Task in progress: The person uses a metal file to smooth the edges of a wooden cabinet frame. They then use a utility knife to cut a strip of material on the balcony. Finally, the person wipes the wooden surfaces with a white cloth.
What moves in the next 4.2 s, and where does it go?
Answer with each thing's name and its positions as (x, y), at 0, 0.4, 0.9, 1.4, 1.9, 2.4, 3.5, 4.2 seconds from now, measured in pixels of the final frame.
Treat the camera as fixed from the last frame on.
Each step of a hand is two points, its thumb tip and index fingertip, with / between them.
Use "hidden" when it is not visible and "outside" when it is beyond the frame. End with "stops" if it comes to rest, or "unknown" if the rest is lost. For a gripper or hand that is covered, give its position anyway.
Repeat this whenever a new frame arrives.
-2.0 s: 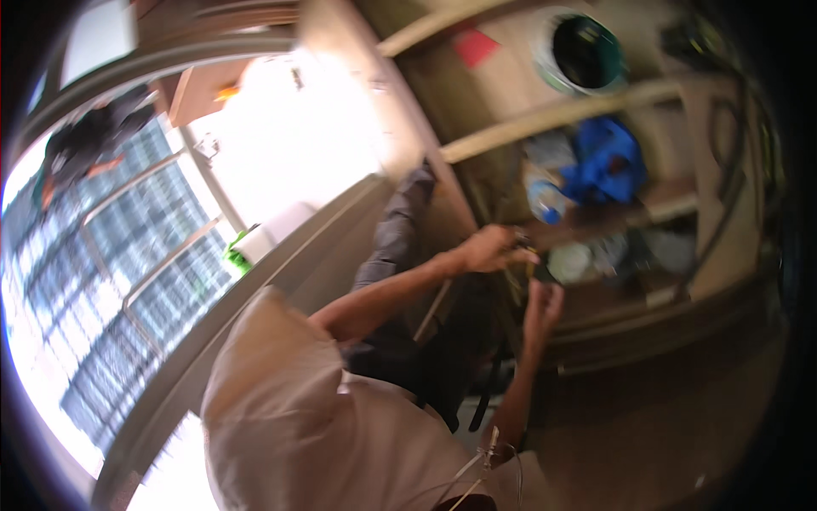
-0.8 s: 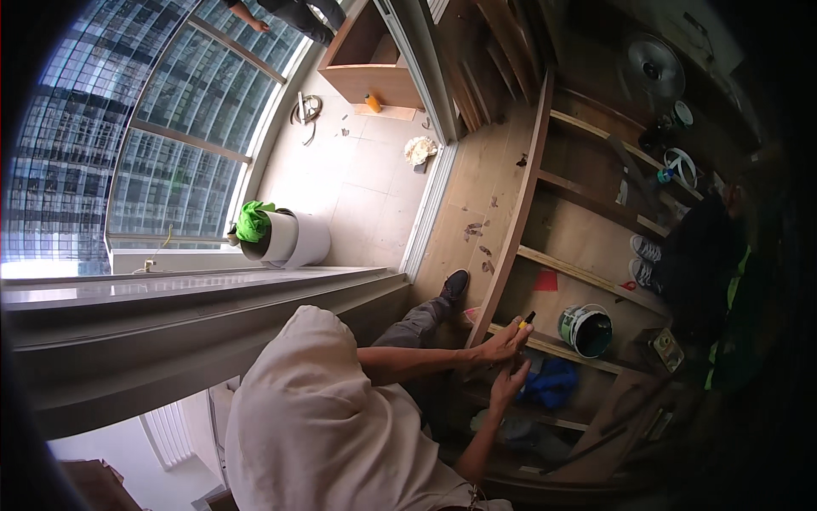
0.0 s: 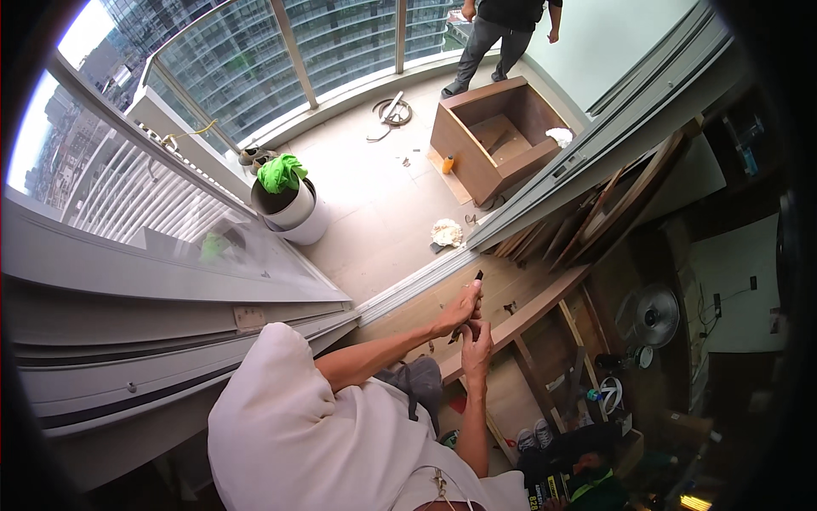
yellow and black utility knife: (471, 304) (467, 276) (471, 174) (380, 108) (310, 83) (279, 60) (288, 40) hidden
left hand: (477, 281)/(479, 300) (472, 247)/(478, 265) (466, 147)/(478, 163) (360, 90)/(378, 98) (288, 79)/(304, 79) (260, 63)/(271, 63) (273, 39)/(280, 41) (284, 46)/(286, 46)
right hand: (465, 326)/(471, 323) (468, 300)/(474, 293) (483, 193)/(481, 183) (391, 115)/(389, 106) (322, 83)/(321, 80) (289, 57)/(287, 57) (298, 40)/(293, 43) (294, 24)/(290, 26)

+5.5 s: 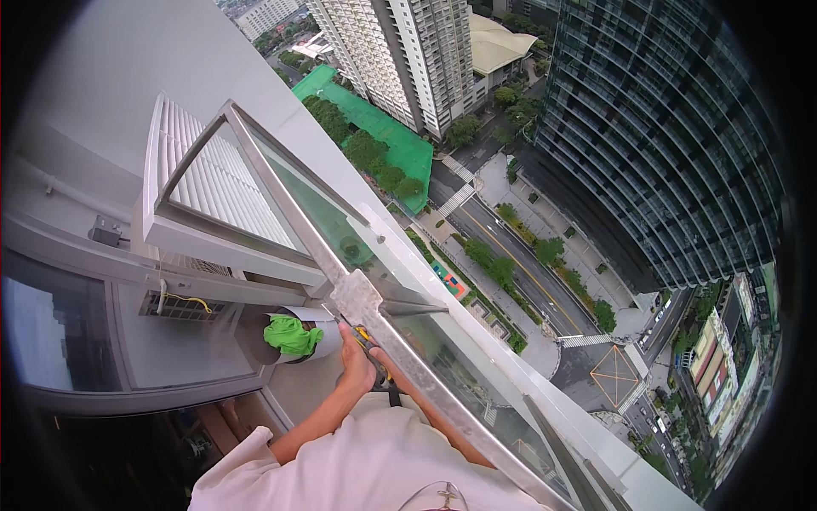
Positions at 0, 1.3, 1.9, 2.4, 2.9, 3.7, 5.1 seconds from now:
yellow and black utility knife: (361, 336) (351, 347) (356, 345) (357, 338) (361, 335) (352, 342) (325, 362)
left hand: (341, 326)/(362, 328) (335, 337)/(355, 342) (335, 333)/(357, 336) (338, 326)/(361, 329) (341, 322)/(363, 325) (330, 329)/(354, 334) (306, 353)/(326, 354)
right hand: (377, 352)/(377, 338) (357, 364)/(365, 352) (359, 359)/(362, 346) (360, 355)/(363, 340) (361, 357)/(362, 338) (359, 362)/(358, 339) (329, 374)/(331, 358)

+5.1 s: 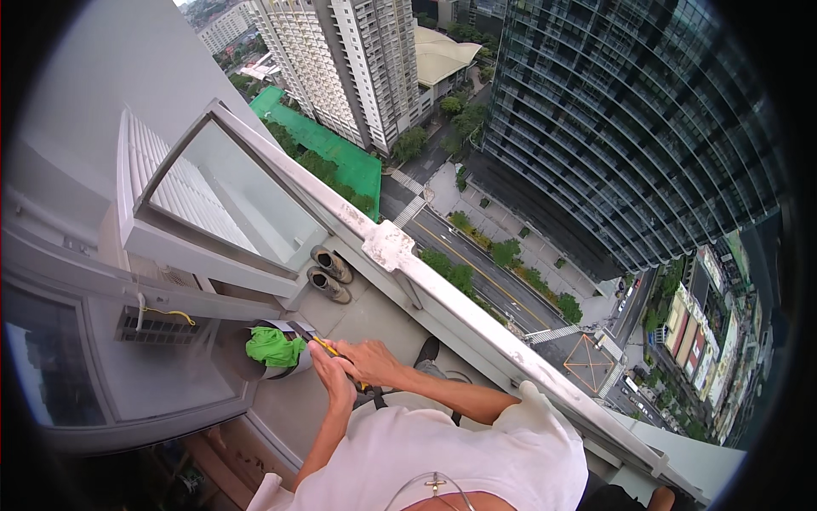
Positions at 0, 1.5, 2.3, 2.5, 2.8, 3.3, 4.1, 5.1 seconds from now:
yellow and black utility knife: (329, 351) (246, 377) (271, 358) (268, 352) (262, 363) (251, 345) (231, 410) (168, 467)
left hand: (308, 344)/(328, 344) (220, 371)/(239, 364) (247, 354)/(269, 344) (250, 353)/(270, 341) (242, 367)/(256, 349) (240, 373)/(248, 363) (206, 453)/(217, 450) outside/(198, 507)
right hand: (336, 362)/(334, 347) (290, 114)/(336, 76) (282, 360)/(282, 340) (281, 361)/(282, 346) (268, 367)/(269, 364) (257, 352)/(262, 347) (231, 413)/(236, 408) (167, 468)/(172, 466)

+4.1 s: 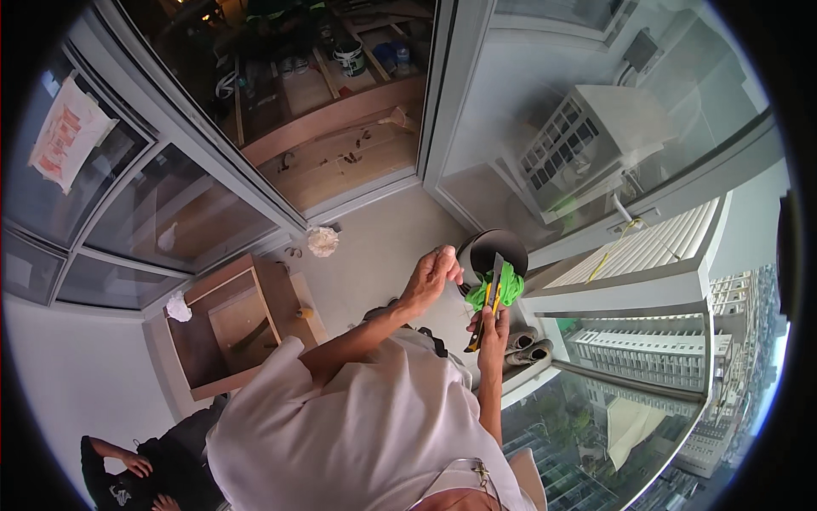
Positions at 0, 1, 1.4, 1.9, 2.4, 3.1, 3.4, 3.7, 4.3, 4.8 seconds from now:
yellow and black utility knife: (488, 301) (396, 72) (407, 64) (418, 34) (414, 31) (416, 43) stops
left hand: (451, 248)/(450, 270) (321, 85)/(328, 88) (360, 55)/(364, 59) (369, 42)/(367, 43) (370, 54)/(367, 56) (404, 62)/(396, 64) (411, 61)/(400, 58) stops
right hand: (487, 306)/(486, 306) (396, 72)/(397, 79) (405, 61)/(405, 66) (417, 31)/(419, 39) (411, 27)/(417, 32) (417, 42)/(416, 43) stops

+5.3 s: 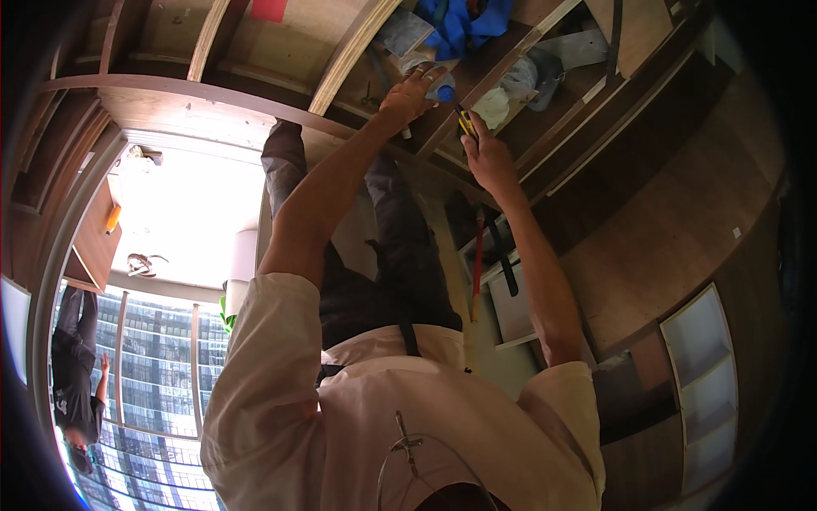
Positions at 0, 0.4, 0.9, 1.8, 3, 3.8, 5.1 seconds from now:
yellow and black utility knife: (467, 125) (469, 124) (468, 137) (476, 142) (431, 104) (424, 113) (353, 92)
left hand: (434, 102)/(445, 68) (435, 105)/(446, 70) (436, 105)/(446, 70) (439, 110)/(451, 77) (425, 122)/(426, 116) (406, 126)/(417, 126) (333, 103)/(350, 108)
right hand: (464, 137)/(472, 111) (466, 135)/(473, 110) (468, 125)/(462, 125) (468, 150)/(483, 130) (449, 116)/(441, 110) (421, 142)/(426, 136) (351, 148)/(358, 131)

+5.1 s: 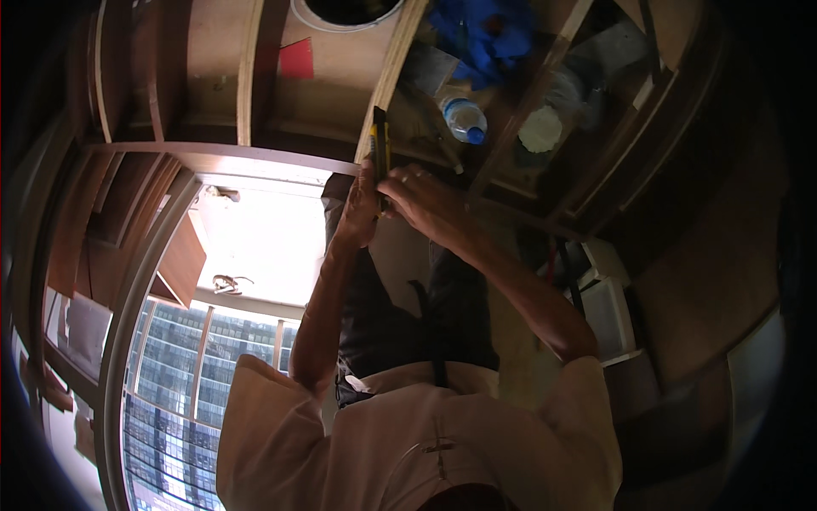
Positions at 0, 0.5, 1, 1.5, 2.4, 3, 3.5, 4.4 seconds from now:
yellow and black utility knife: (379, 151) (404, 133) (489, 65) (478, 31) stops
clear plastic bottle with blue cap: (463, 119) (463, 119) (463, 119) (463, 119) (487, 154) (509, 367) (414, 438) (519, 463)
white cloth: (540, 129) (540, 129) (540, 129) (540, 129) (531, 240) (534, 333) (460, 367) (578, 419)
left hand: (364, 162)/(386, 161) (385, 143)/(402, 136) (485, 72)/(481, 85) (439, 44)/(435, 34) (484, 179)/(487, 134) (471, 374)/(529, 339) (383, 429)/(442, 403) (480, 462)/(552, 426)
right hand: (384, 206)/(387, 190) (399, 182)/(415, 170) (508, 123)/(500, 126) (529, 127)/(542, 119) (526, 227)/(531, 216) (544, 325)/(531, 293) (454, 356)/(470, 347) (578, 409)/(585, 404)

